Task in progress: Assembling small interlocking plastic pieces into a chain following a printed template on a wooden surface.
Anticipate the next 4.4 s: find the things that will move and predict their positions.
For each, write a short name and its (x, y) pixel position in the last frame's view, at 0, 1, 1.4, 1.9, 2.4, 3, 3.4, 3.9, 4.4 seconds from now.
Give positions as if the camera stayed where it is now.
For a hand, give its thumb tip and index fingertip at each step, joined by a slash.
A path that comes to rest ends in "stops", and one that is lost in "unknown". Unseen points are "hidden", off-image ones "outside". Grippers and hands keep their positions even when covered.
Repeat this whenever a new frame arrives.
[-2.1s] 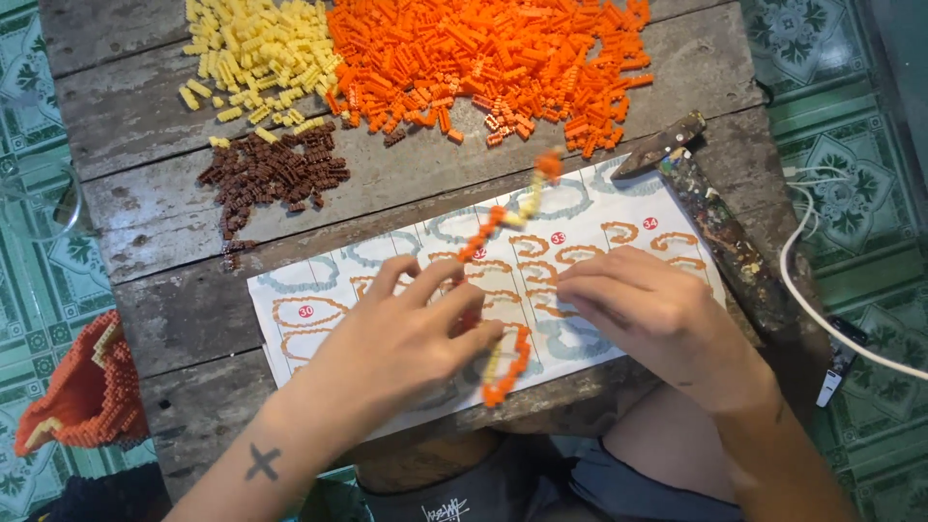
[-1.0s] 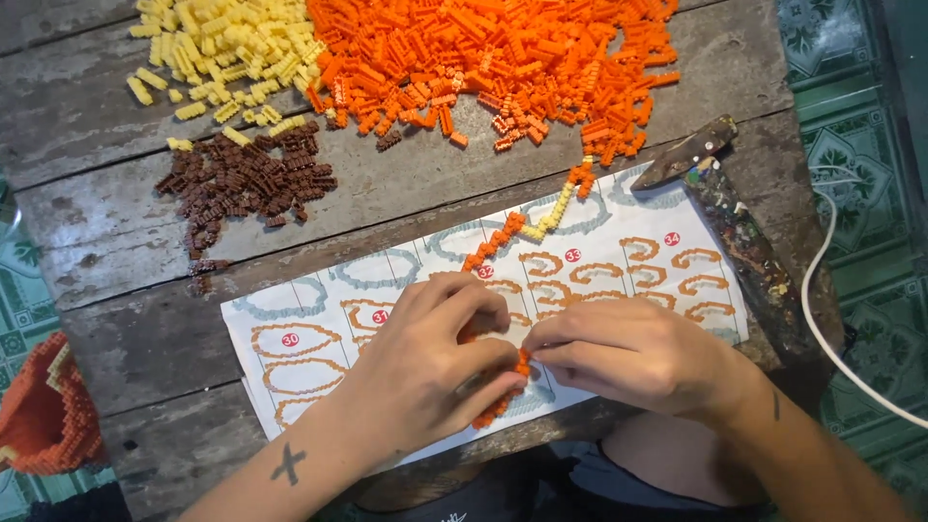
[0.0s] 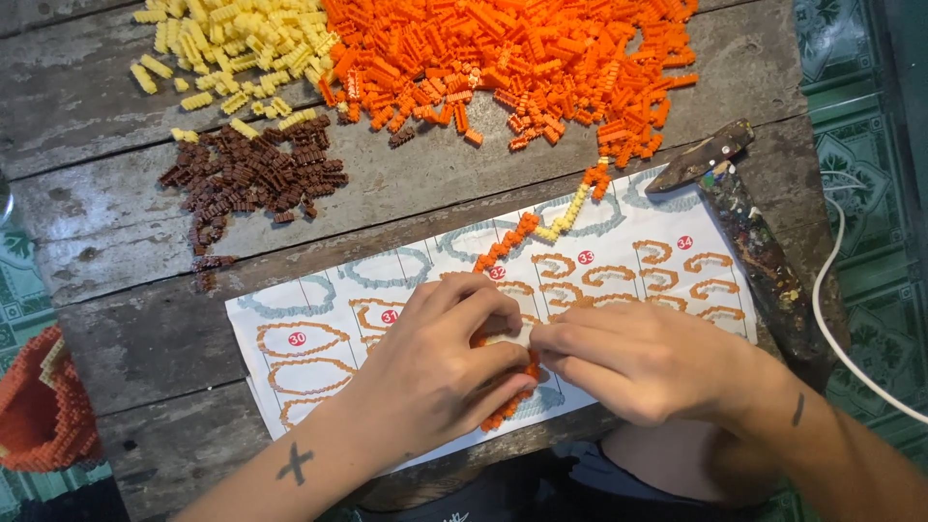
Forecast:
orange and yellow brick chain: (484, 265) (483, 268) (484, 266) (493, 268) (491, 268) (489, 269) (487, 268) (470, 272) (426, 315)
left hand: (528, 381)/(518, 362) (525, 381)/(516, 367) (516, 399)/(506, 373) (507, 399)/(501, 371) (503, 401)/(499, 372) (503, 397)/(494, 373) (498, 396)/(492, 370) (499, 407)/(492, 381) (516, 400)/(527, 369)
right hand: (561, 368)/(564, 359) (556, 371)/(555, 362) (563, 367)/(564, 357) (547, 375)/(549, 370) (545, 374)/(545, 370) (538, 377)/(532, 362) (577, 432)/(549, 395) (563, 392)/(532, 358) (545, 388)/(539, 347)

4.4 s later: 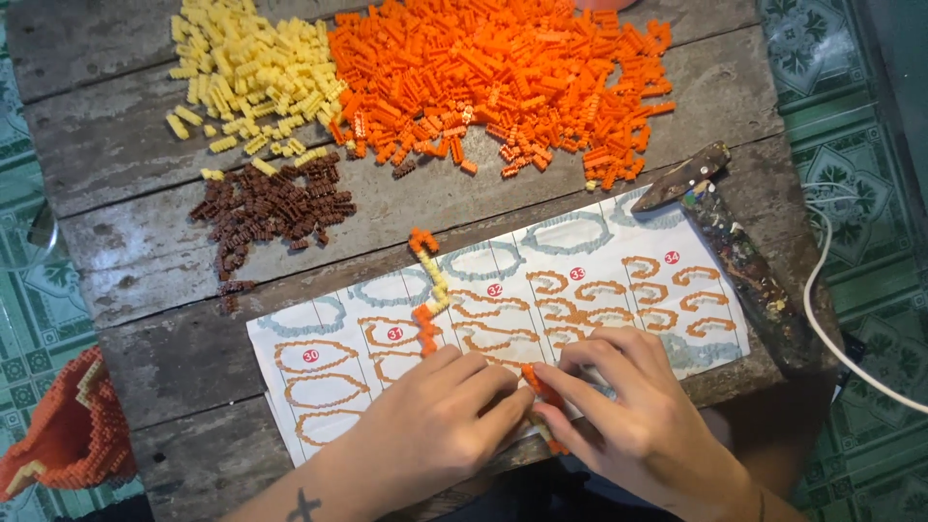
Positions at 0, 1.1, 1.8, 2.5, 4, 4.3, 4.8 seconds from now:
orange and yellow brick chain: (431, 342) (505, 400) (501, 401) (499, 402) (518, 395) (519, 394) (514, 400)
left hand: (516, 422)/(525, 392) (496, 372)/(500, 352) (481, 358)/(486, 348) (474, 352)/(480, 343) (512, 385)/(523, 337) (512, 392)/(524, 336) (506, 369)/(511, 344)
right hand: (546, 411)/(538, 370) (554, 360)/(552, 330) (556, 353)/(553, 335) (586, 353)/(568, 323) (587, 356)/(569, 340) (583, 361)/(565, 341) (552, 361)/(545, 338)

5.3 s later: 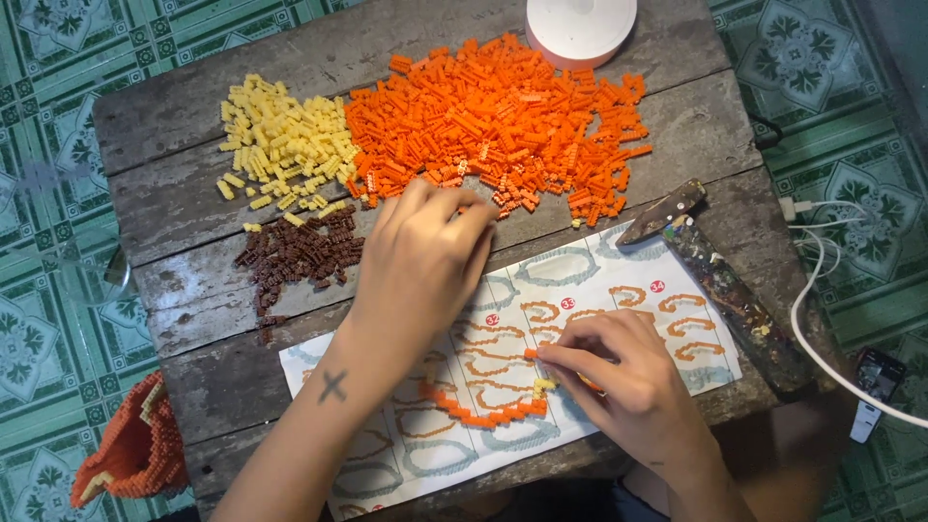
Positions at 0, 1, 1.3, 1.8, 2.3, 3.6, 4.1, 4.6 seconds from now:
left hand: (487, 228)/(486, 213) (496, 186)/(492, 193) (506, 190)/(500, 184) (488, 377)/(490, 368) (479, 387)/(479, 376) (490, 368)/(487, 364) (496, 375)/(499, 367) (495, 375)/(497, 366)
right hand: (551, 374)/(542, 355) (550, 373)/(543, 354) (548, 373)/(541, 354) (546, 374)/(540, 352) (532, 375)/(528, 353) (536, 377)/(529, 353) (534, 382)/(527, 357) (530, 380)/(521, 356)

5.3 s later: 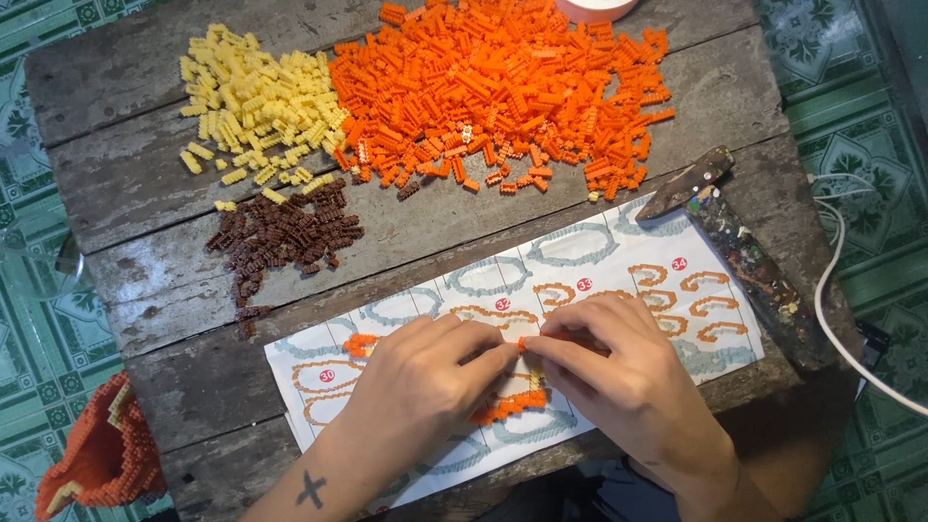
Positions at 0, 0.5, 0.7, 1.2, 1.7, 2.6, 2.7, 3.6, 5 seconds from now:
small orange brick: hidden hidden hidden hidden (538, 175) hidden hidden (500, 340) (501, 335)
left hand: (503, 368)/(508, 356) (504, 367)/(507, 357) (503, 367)/(507, 352) (503, 373)/(506, 353) (510, 375)/(513, 353) (494, 359)/(496, 344) (491, 363)/(489, 356) (483, 359)/(487, 346) (487, 352)/(488, 344)
right hand: (534, 374)/(529, 345) (536, 372)/(533, 354) (539, 375)/(532, 352) (548, 378)/(523, 344) (565, 188)/(552, 161) (537, 352)/(530, 334) (543, 359)/(537, 347) (532, 369)/(516, 348) (516, 361)/(508, 341)

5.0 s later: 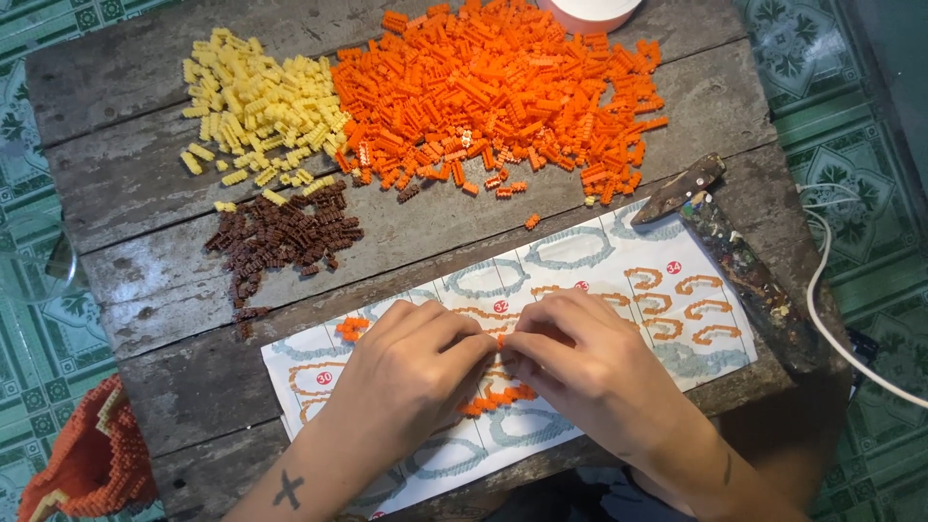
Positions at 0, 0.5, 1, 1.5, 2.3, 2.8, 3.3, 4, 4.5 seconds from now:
small orange brick: (532, 220) (532, 220) (517, 270) (500, 324) (487, 330) (490, 338) stops
right hand: (516, 366)/(507, 346) (544, 330)/(523, 307) (544, 305)/(531, 276) (517, 359)/(517, 341) (511, 379)/(509, 354) (508, 377)/(501, 351) (511, 376)/(504, 355) (506, 380)/(497, 349) (514, 383)/(498, 346)

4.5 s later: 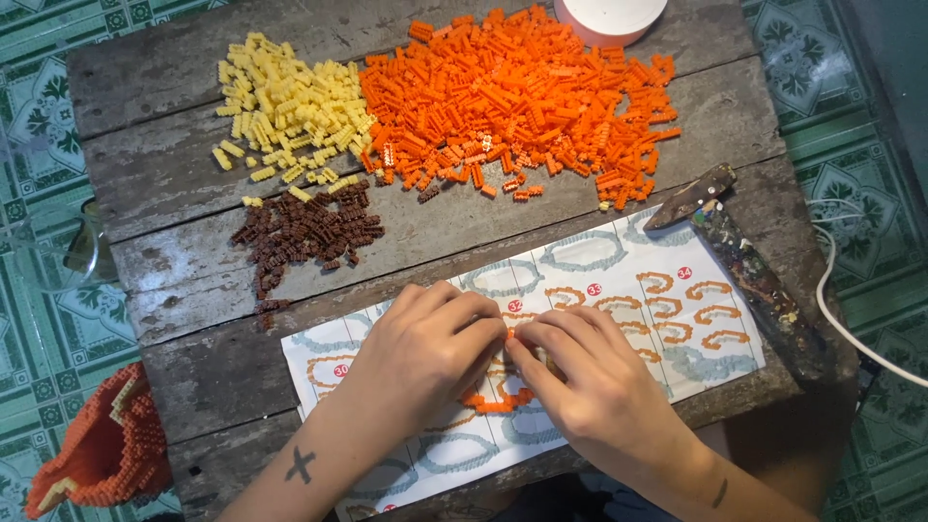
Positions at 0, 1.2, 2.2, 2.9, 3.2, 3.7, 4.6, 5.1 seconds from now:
small orange brick: hidden (607, 189) (492, 332) (498, 327) (497, 328) (499, 327) hidden hidden
small orange brick: hidden hidden hidden hidden hidden hidden (481, 180) (503, 309)
left hand: (491, 352)/(495, 334) (463, 310)/(475, 284) (481, 345)/(483, 333) (482, 344)/(487, 332) (482, 345)/(486, 330) (485, 344)/(487, 329) (495, 346)/(500, 333) (486, 340)/(494, 307)
right hand: (525, 381)/(511, 344) (623, 190)/(616, 172) (523, 365)/(507, 334) (519, 358)/(504, 332) (517, 360)/(504, 334) (508, 355)/(507, 334) (474, 182)/(492, 175) (518, 337)/(516, 313)

